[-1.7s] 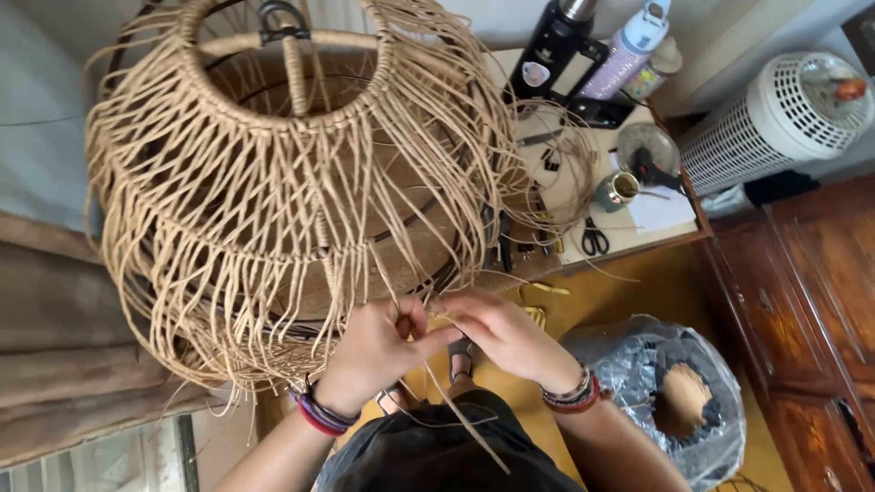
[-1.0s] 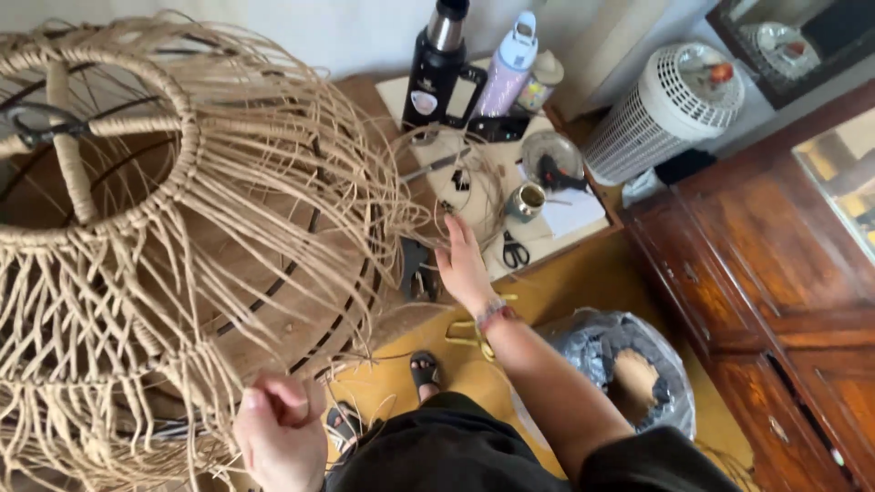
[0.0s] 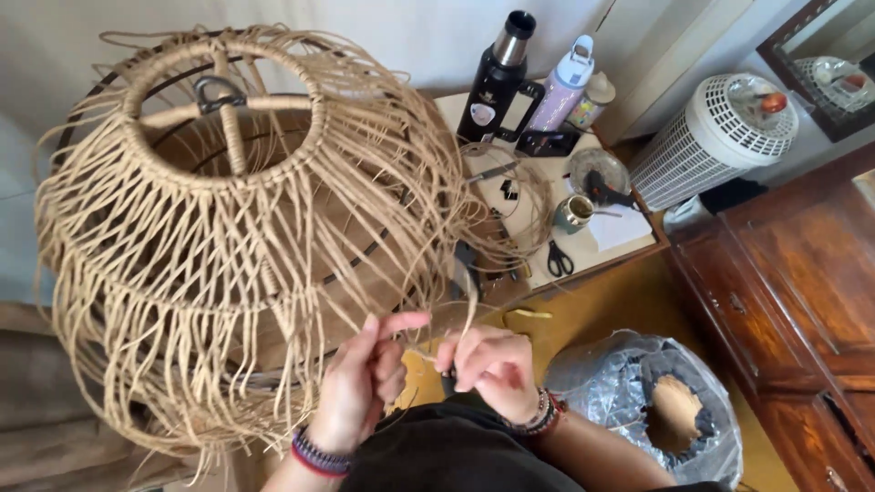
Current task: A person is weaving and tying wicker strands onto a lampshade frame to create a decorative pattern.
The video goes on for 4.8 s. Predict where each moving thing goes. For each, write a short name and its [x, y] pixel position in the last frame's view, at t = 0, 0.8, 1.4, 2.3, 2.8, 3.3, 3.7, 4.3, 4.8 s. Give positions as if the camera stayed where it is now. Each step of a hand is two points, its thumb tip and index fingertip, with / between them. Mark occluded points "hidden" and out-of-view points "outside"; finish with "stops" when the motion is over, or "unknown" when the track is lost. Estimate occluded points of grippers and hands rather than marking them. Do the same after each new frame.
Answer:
tan wicker strand: [427, 355] [436, 413] [378, 413] [401, 334] [402, 342] [380, 349] [378, 361] [387, 376] [376, 406]
left hand: [372, 318]/[424, 315] [356, 364]/[353, 403] [339, 352]/[352, 407] [378, 364]/[388, 390] [361, 362]/[393, 362] [362, 369]/[385, 389] [360, 380]/[383, 352] [364, 402]/[370, 357] [331, 372]/[366, 371]
right hand: [463, 374]/[459, 390] [552, 313]/[504, 309] [405, 421]/[394, 434] [446, 367]/[413, 363] [421, 335]/[420, 366] [423, 343]/[421, 379] [394, 348]/[384, 357] [435, 369]/[419, 381] [409, 425]/[405, 447]

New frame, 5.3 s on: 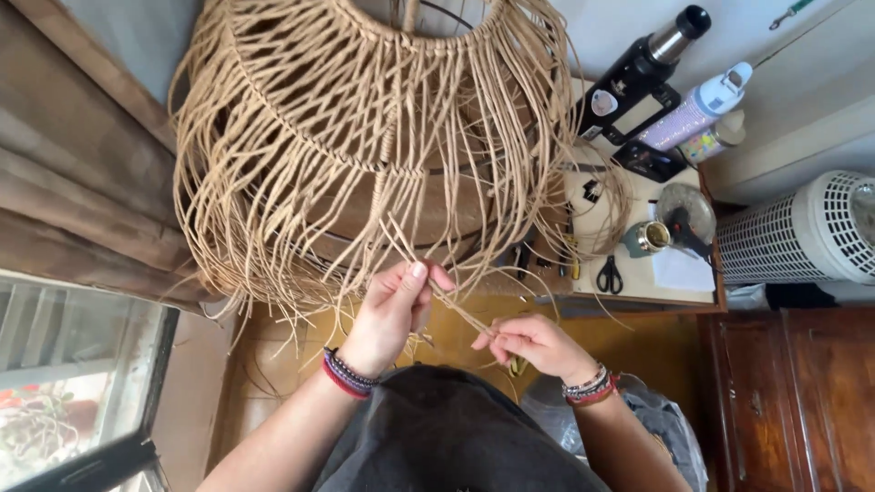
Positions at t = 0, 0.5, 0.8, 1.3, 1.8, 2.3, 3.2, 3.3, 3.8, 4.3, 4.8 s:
tan wicker strand: [457, 309] [444, 284] [457, 288] [423, 284] [418, 280] [451, 262] [450, 263] [449, 262] [451, 396] [339, 208] [359, 251]
left hand: [418, 265]/[447, 278] [473, 300]/[470, 254] [451, 264]/[477, 264] [451, 271]/[480, 249] [461, 278]/[472, 243] [389, 256]/[426, 264] [376, 253]/[407, 272] [370, 255]/[404, 274] [407, 264]/[419, 271] [405, 259]/[427, 263] [419, 252]/[418, 206]
right hand: [493, 336]/[487, 356] [465, 292]/[468, 316] [482, 302]/[476, 311] [450, 292]/[450, 304] [462, 290]/[451, 294] [538, 254]/[523, 259] [526, 267]/[528, 270] [529, 263]/[529, 265] [494, 202]/[459, 207] [477, 164]/[470, 149] [479, 151]/[460, 153]

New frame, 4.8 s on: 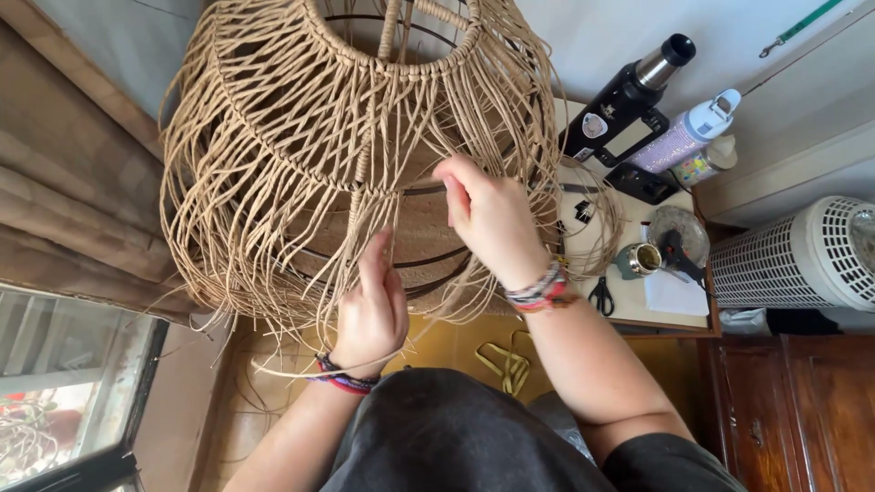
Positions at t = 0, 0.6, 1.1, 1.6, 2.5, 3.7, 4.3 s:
tan wicker strand: [328, 273] [336, 266] [333, 280] [444, 240] [417, 257] [409, 212] [425, 219]
left hand: [391, 275]/[389, 230] [410, 270]/[424, 206] [418, 273]/[421, 201] [429, 281]/[432, 277] [414, 269]/[415, 298] [391, 287]/[375, 250] [433, 238]/[447, 258]
right hand: [451, 177]/[432, 178] [443, 195]/[443, 208] [452, 203]/[453, 199] [449, 254]/[474, 191] [437, 352]/[439, 342] [404, 193]/[396, 190] [416, 204]/[405, 188]

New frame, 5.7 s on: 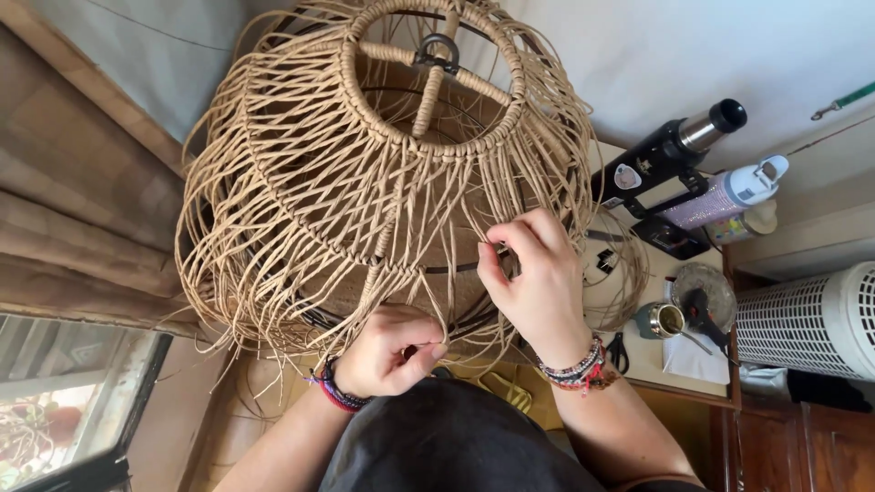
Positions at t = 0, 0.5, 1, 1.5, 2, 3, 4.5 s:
tan wicker strand: [433, 303] [435, 303] [436, 301] [433, 302] [412, 320] [430, 333] [432, 293]
left hand: [446, 344]/[439, 359] [447, 342]/[443, 355] [447, 342]/[438, 358] [446, 342]/[434, 357] [402, 345]/[397, 370] [419, 350]/[398, 369] [443, 338]/[417, 347]
right hand: [487, 245]/[492, 244] [477, 245]/[491, 243] [502, 241]/[499, 235] [504, 227]/[510, 227] [434, 334]/[425, 322] [450, 305]/[433, 302] [449, 277]/[435, 257]

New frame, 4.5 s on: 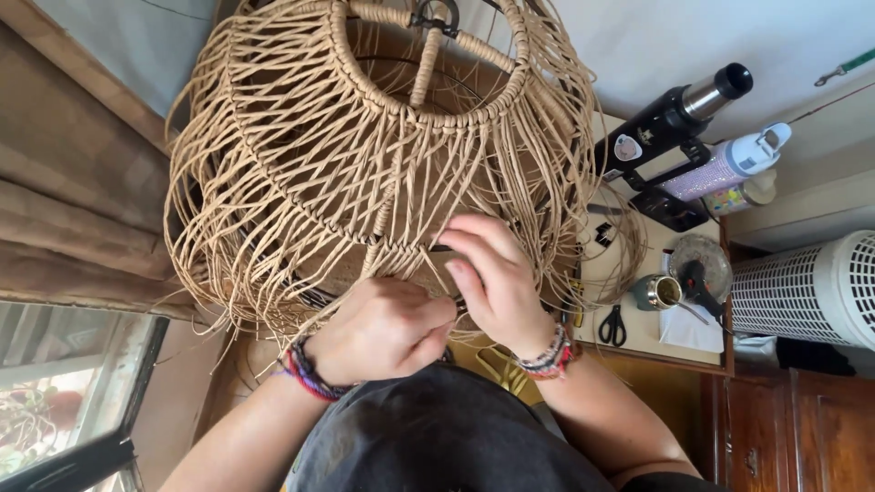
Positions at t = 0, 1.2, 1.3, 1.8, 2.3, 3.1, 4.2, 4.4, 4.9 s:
tan wicker strand: [437, 276] [417, 275] [417, 279] [426, 293] [440, 305] [441, 323] [427, 314] [444, 330] [433, 322]
left hand: [451, 322]/[424, 331] [441, 313]/[457, 261] [438, 330]/[453, 306] [419, 300]/[442, 302] [432, 304]/[465, 348] [455, 317]/[433, 366] [439, 308]/[429, 366] [431, 315]/[448, 342] [415, 304]/[433, 323]
right hand: [454, 259]/[439, 238] [478, 285]/[477, 221] [479, 292]/[489, 286] [495, 385]/[453, 391] [470, 382]/[489, 395] [456, 372]/[446, 375] [471, 382]/[483, 398] [485, 343]/[466, 315] [529, 297]/[521, 275]

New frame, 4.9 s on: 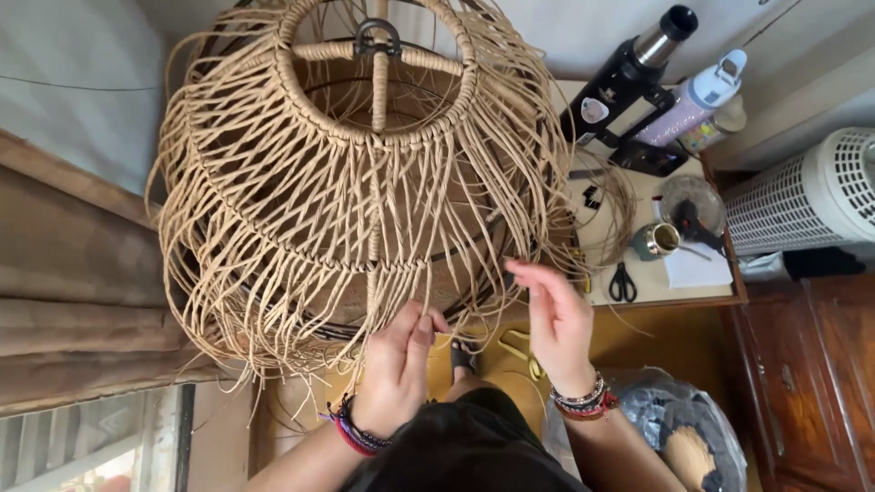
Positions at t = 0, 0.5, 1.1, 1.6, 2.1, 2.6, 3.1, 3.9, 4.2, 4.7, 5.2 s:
tan wicker strand: [444, 332] [431, 289] [429, 288] [430, 287] [433, 287] [431, 280] [433, 282] [452, 279] [442, 249] [431, 268] [433, 216]
left hand: [423, 320]/[445, 333] [428, 311]/[441, 327] [430, 310]/[444, 324] [444, 302]/[426, 268] [474, 307]/[437, 264] [444, 294]/[433, 300] [445, 299]/[445, 311] [454, 307]/[459, 336] [451, 307]/[442, 281] [441, 310]/[437, 280] [458, 323]/[444, 323]
right hand: [530, 285]/[518, 266] [450, 222]/[434, 215] [448, 232]/[430, 231] [431, 169]/[413, 171] [434, 245]/[414, 218] [464, 267]/[432, 253] [490, 264]/[439, 286] [466, 292]/[431, 289] [462, 278]/[449, 284] [464, 212]/[440, 194] [440, 176]/[429, 176]

